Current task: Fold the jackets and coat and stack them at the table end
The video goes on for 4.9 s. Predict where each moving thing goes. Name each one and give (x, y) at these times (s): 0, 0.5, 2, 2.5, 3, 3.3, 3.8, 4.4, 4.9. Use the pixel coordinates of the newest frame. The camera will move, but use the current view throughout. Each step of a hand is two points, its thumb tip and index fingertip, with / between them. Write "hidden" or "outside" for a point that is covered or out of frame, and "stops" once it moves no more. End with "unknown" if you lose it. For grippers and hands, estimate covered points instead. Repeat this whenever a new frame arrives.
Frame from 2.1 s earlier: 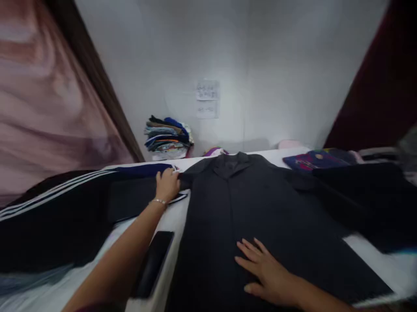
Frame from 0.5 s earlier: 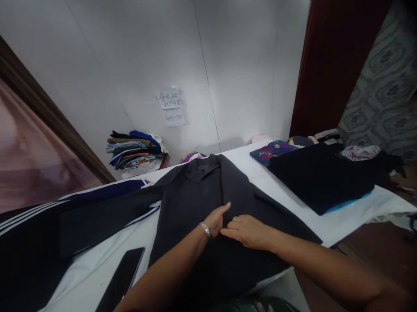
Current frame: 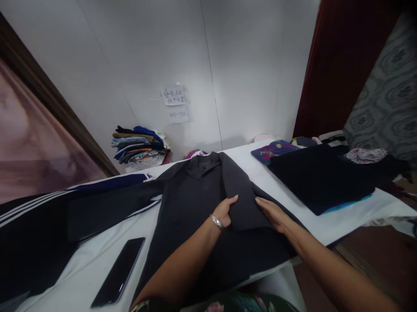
dark gray collared jacket: (208, 221) (221, 221) (209, 220) (197, 216) (201, 215) (205, 219) (205, 217) (203, 216) (202, 213)
left hand: (238, 195)/(242, 197) (237, 174)/(238, 172) (175, 158)/(181, 156) (190, 183)/(198, 182) (224, 218)/(227, 218) (226, 221)/(227, 218) (230, 229)/(229, 230) (218, 227)/(211, 239) (219, 229)/(210, 240)

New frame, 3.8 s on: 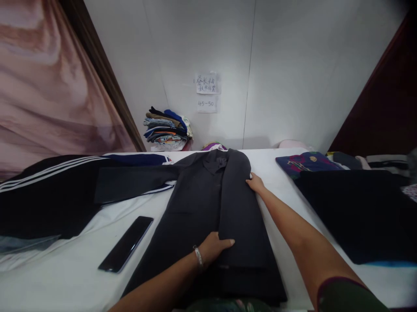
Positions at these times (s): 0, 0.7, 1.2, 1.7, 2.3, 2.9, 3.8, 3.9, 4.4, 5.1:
dark gray collared jacket: (212, 217) (201, 206) (202, 200) (199, 203) (198, 217) (203, 222) (210, 225) (210, 224) (207, 221) (206, 215)
left hand: (238, 242)/(236, 241) (224, 233)/(215, 244) (225, 236)/(213, 245) (227, 234)/(215, 245) (225, 229)/(219, 230) unknown
right hand: (247, 180)/(248, 174) (236, 162)/(241, 157) (226, 167)/(229, 163) (226, 170)/(228, 166) (235, 204)/(237, 194) (254, 223)/(254, 207) (271, 275)/(266, 251) (273, 273)/(268, 260) (248, 185)/(251, 184) (252, 184)/(251, 180)

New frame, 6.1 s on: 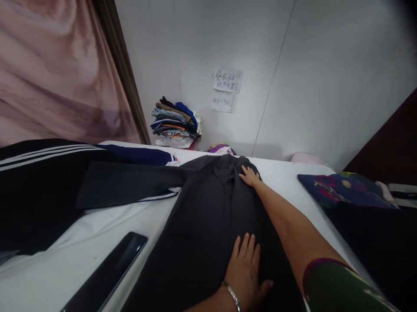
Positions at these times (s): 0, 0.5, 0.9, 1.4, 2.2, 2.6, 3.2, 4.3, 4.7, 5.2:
dark gray collared jacket: (218, 230) (217, 235) (217, 236) (215, 241) (214, 240) (214, 240) (220, 229) (220, 267) (221, 272) (218, 267)
left hand: (273, 282)/(261, 245) (274, 282)/(261, 244) (271, 279)/(260, 244) (277, 284)/(261, 245) (280, 294)/(264, 242) (228, 278)/(228, 250) (102, 189)/(86, 190) (245, 239)/(253, 226) (191, 262)/(189, 238) (154, 281)/(149, 255)
right hand: (239, 174)/(242, 166) (235, 177)/(239, 171) (239, 178)/(242, 174) (242, 184)/(246, 179) (255, 225)/(248, 217) (253, 227)/(246, 219) (244, 238)/(244, 220) (260, 230)/(241, 218) (251, 208)/(245, 202) (264, 184)/(286, 161)

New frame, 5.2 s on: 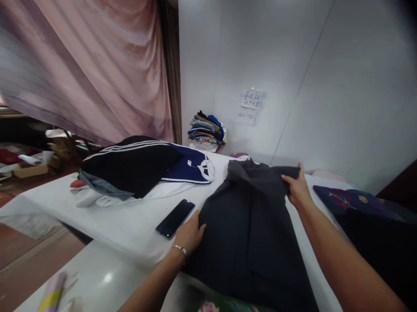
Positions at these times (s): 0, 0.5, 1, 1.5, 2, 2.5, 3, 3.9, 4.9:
dark gray collared jacket: (244, 224) (248, 227) (250, 227) (265, 232) (267, 231) (265, 226) (262, 223) (261, 216) (258, 220)
left hand: (203, 225)/(198, 212) (202, 225)/(200, 217) (202, 226)/(200, 218) (243, 240)/(246, 223) (263, 227)/(260, 226) (255, 215)/(255, 207) (231, 171)/(240, 175) (252, 164)/(251, 168) (252, 167)/(248, 162)
right hand: (280, 176)/(299, 164) (283, 229)/(285, 212) (289, 182)/(286, 182) unknown

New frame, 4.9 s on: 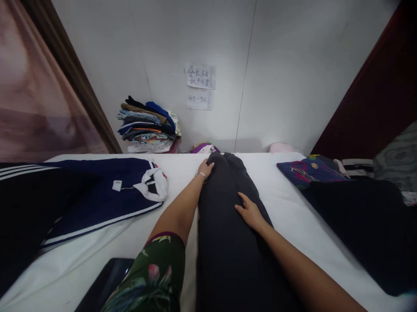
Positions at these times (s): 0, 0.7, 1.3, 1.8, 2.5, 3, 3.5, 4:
dark gray collared jacket: (235, 230) (238, 228) (241, 235) (249, 249) (242, 247) (239, 241) (239, 234) (237, 231)
left hand: (215, 164)/(210, 159) (230, 175)/(227, 170) (203, 225)/(199, 222) (226, 265)/(229, 265) (200, 203)/(198, 208) (206, 180)/(203, 180) (213, 176)/(207, 170) (214, 175)/(204, 165)
right hand: (237, 206)/(238, 193) (218, 227)/(220, 209) (224, 241)/(224, 224) (244, 300)/(235, 263) outside/(232, 274) outside/(229, 277) outside/(229, 279) (216, 243)/(220, 220)

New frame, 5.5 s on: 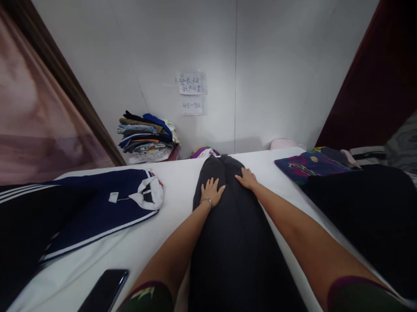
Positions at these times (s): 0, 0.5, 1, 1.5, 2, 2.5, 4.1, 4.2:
dark gray collared jacket: (233, 230) (231, 230) (237, 239) (236, 232) (239, 244) (242, 256) (197, 258) (198, 257)
left hand: (224, 186)/(218, 179) (226, 188)/(222, 182) (227, 191)/(221, 188) (234, 201)/(233, 203) (228, 305)/(225, 273) (213, 304)/(212, 291) outside outside
right hand: (235, 176)/(240, 168) (227, 180)/(230, 174) (239, 210)/(236, 198) (242, 222)/(236, 212) (279, 304)/(265, 273) (307, 302)/(296, 261) (238, 172)/(239, 176) (238, 172)/(239, 176)

